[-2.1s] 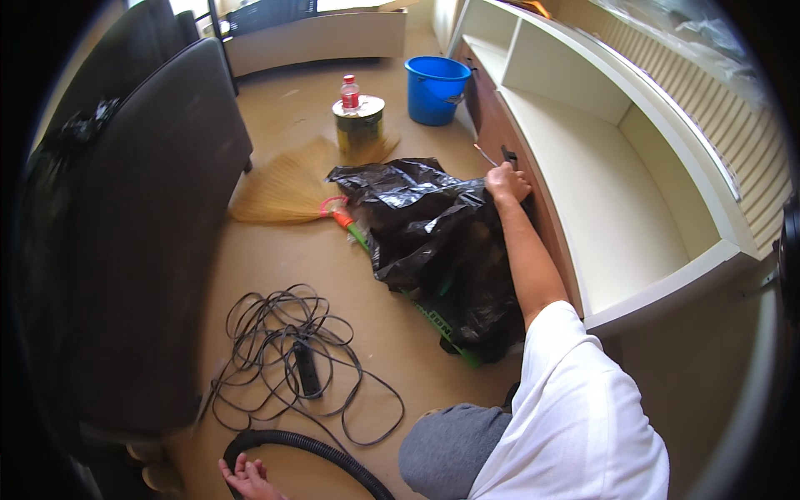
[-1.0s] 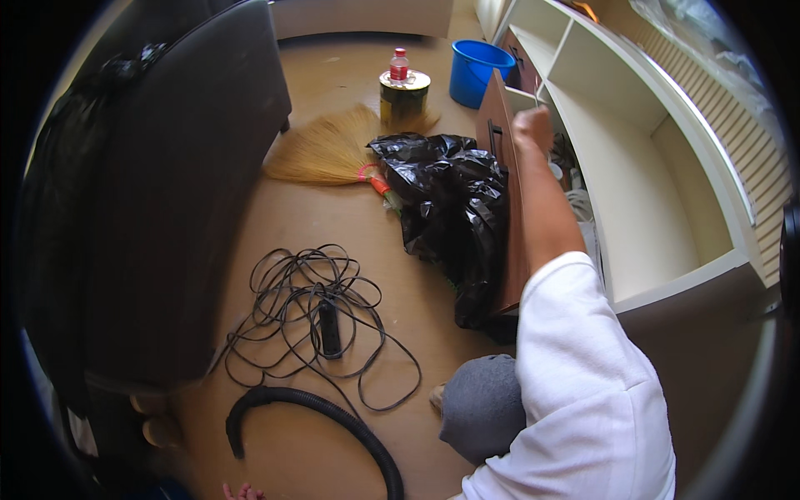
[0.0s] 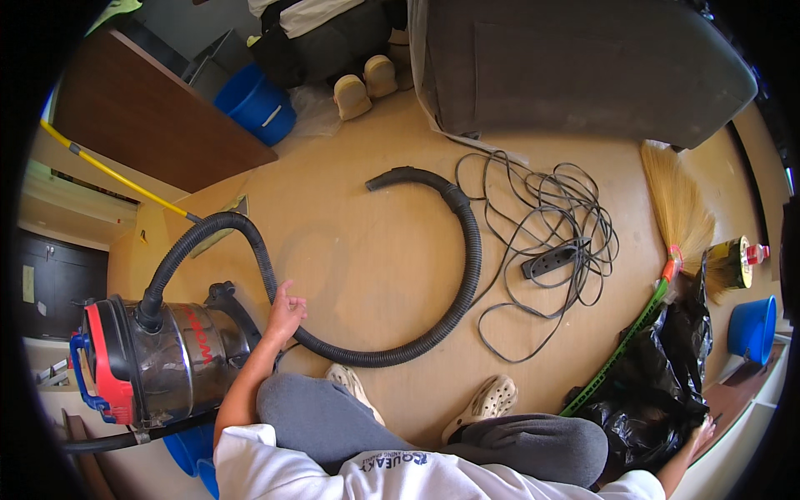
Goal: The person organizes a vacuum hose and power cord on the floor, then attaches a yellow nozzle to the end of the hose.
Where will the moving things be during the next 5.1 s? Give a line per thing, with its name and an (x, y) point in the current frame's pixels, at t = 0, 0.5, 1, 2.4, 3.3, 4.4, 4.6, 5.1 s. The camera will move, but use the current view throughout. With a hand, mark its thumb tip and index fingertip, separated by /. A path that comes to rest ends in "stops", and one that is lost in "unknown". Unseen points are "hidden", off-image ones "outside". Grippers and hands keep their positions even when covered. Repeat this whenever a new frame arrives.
brown wooden drawer: (715, 427) (710, 425) (696, 420) stops
black ribbed vacuum hose: (388, 357) (388, 357) (388, 357) (376, 366) (337, 360) (346, 359) (346, 365) (339, 365)
left hand: (301, 306)/(290, 281) (197, 345)/(184, 326) (279, 407)/(278, 400) (319, 486)/(317, 481) (278, 425)/(278, 429) (248, 261)/(248, 249) (234, 228)/(232, 214) (246, 234)/(245, 231)
right hand: (700, 423)/(705, 413) (681, 329)/(687, 314) (636, 250)/(641, 241) (378, 175)/(390, 155) (288, 187)/(281, 168) (340, 165)/(341, 143) (325, 178)/(320, 156) (392, 170)/(396, 143)

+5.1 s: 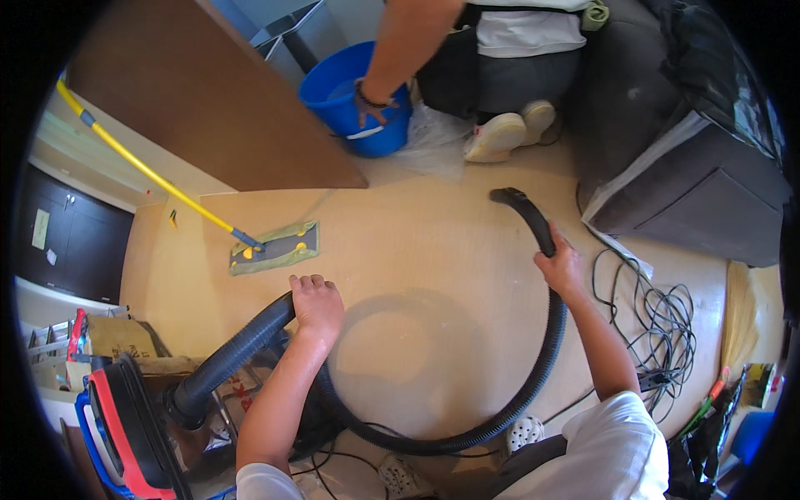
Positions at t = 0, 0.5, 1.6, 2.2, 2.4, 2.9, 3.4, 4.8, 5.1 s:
black ribbed vacuum hose: (412, 446) (411, 428) (403, 406) (410, 435) (399, 440) (398, 437) (399, 455) (374, 446) (384, 445)
left hand: (330, 295)/(325, 284) (392, 278)/(389, 264) (416, 357)/(400, 319) (412, 348)/(397, 313) (389, 359)/(380, 326) (353, 367)/(347, 335) (352, 405)/(345, 379) (117, 441)/(103, 425) (108, 442)/(90, 420)
right hand: (534, 257)/(543, 222) (509, 242)/(509, 209) (438, 200)/(439, 168) (574, 270)/(586, 232) (564, 279)/(570, 241) (554, 276)/(560, 233) (493, 323)/(480, 283) (401, 175)/(405, 151) (461, 256)/(456, 228)

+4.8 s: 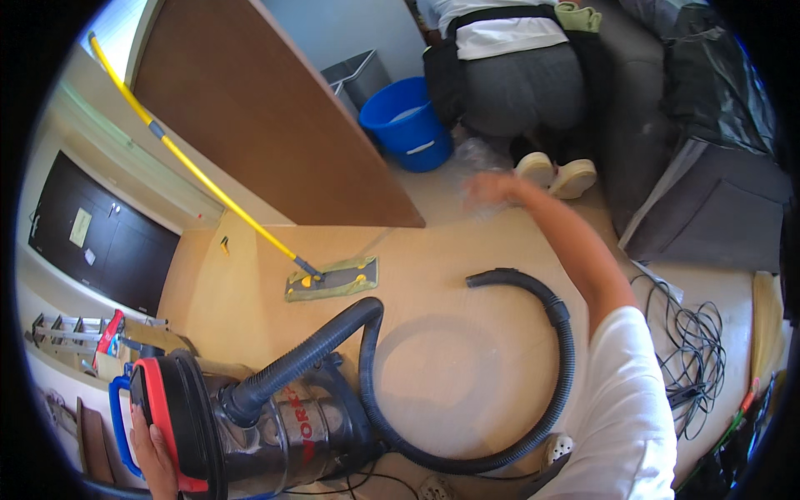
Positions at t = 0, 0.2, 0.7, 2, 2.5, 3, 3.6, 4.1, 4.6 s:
black ribbed vacuum hose: (425, 459) (434, 460) (426, 456) (428, 468) (381, 451) stops
left hand: (150, 427)/(136, 409) (142, 425)/(124, 401) (128, 411)/(117, 396) (130, 396)/(119, 402) unknown
right hand: (463, 210)/(465, 190) (513, 286)/(508, 260) (548, 301)/(558, 285) (532, 327)/(537, 304) (698, 423)/(707, 405) outside outside outside unknown

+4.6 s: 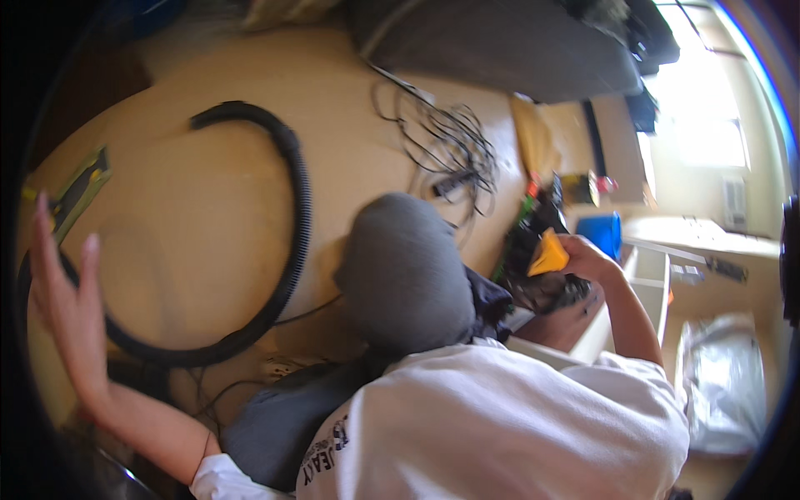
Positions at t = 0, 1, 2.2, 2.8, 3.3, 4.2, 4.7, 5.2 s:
black ribbed vacuum hose: (188, 357) (216, 351) (248, 358) (247, 356) (247, 352) (237, 356) stops
yellow plastic scraper: (550, 255) (271, 187) (276, 191) (268, 189) (261, 182) (243, 225) (201, 218) (219, 239)
right hand: (558, 267)/(548, 255) (277, 209)/(275, 185) (287, 197)/(276, 178) (279, 195)/(267, 176) (273, 201)/(261, 186) (243, 234)/(234, 222) (213, 241)/(196, 225) (223, 253)/(209, 240)

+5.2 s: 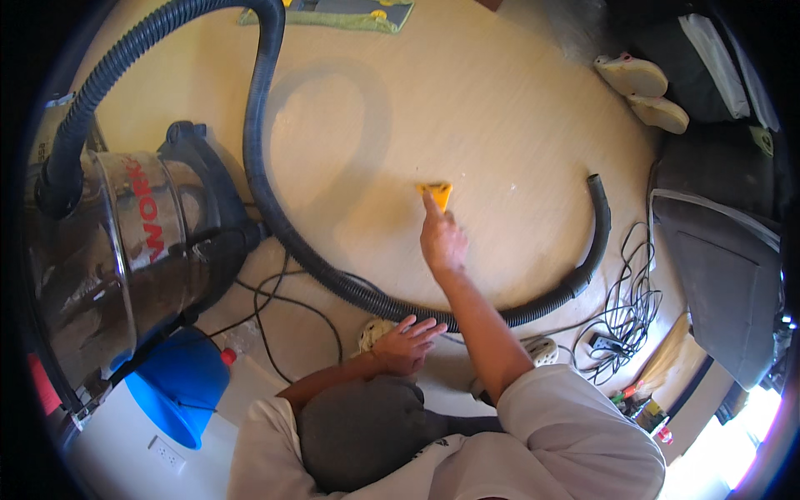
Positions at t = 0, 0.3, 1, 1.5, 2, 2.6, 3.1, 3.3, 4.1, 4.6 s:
black ribbed vacuum hose: (350, 291) (352, 288) (350, 286) (344, 281) (342, 279) (345, 282) (346, 276) (343, 278) (367, 276) (353, 402)
yellow plastic scraper: (438, 197) (447, 221) (426, 286) (404, 275) (426, 280) (374, 235) (319, 181) (323, 194) (336, 201) (627, 220)
left hand: (422, 358)/(428, 347) (423, 354)/(435, 339) (424, 346)/(437, 327) (424, 347)/(437, 327) (424, 348)/(437, 327) (425, 350)/(440, 330) (427, 352)/(439, 331) (429, 352)/(439, 335) (434, 343)/(440, 329) (191, 296)/(166, 286)
right hand: (430, 211)/(427, 187) (451, 244)/(450, 223) (439, 313)/(425, 293) (424, 308)/(407, 283) (436, 309)/(423, 284) (375, 253)/(366, 232) (327, 209)/(319, 187) (327, 210)/(322, 193) (347, 227)/(345, 202) (612, 220)/(611, 225)

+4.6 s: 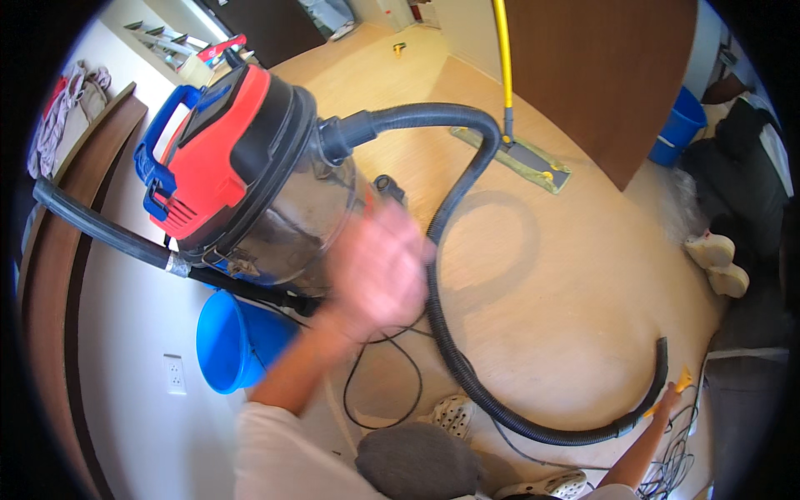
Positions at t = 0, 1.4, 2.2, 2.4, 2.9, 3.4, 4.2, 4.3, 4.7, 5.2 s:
black ribbed vacuum hose: (469, 381) (479, 357) (453, 335) (440, 352) (464, 327) (439, 357) (407, 402) (404, 399) (406, 404) (425, 412)
yellow plastic scraper: (680, 384) (629, 241) (617, 213) (601, 251) (587, 195) (579, 220) (521, 270) (522, 256) (517, 305) (571, 372)
left hand: (410, 271)/(413, 251) (514, 381)/(517, 336) (551, 392)/(556, 361) (532, 417)/(543, 384) (486, 309)/(483, 286) (430, 291)/(433, 272) (402, 344)/(405, 316) (399, 346)/(400, 318) (402, 337)/(390, 311) (425, 342)/(414, 327)
right hand: (667, 383)/(665, 388) (629, 262)/(637, 255) (597, 249)/(606, 233) (584, 277)/(589, 256) (572, 232)/(573, 212) (562, 261)/(562, 244) (519, 308)/(520, 288) (514, 301)/(513, 282) (522, 344)/(517, 327) (569, 397)/(571, 371)

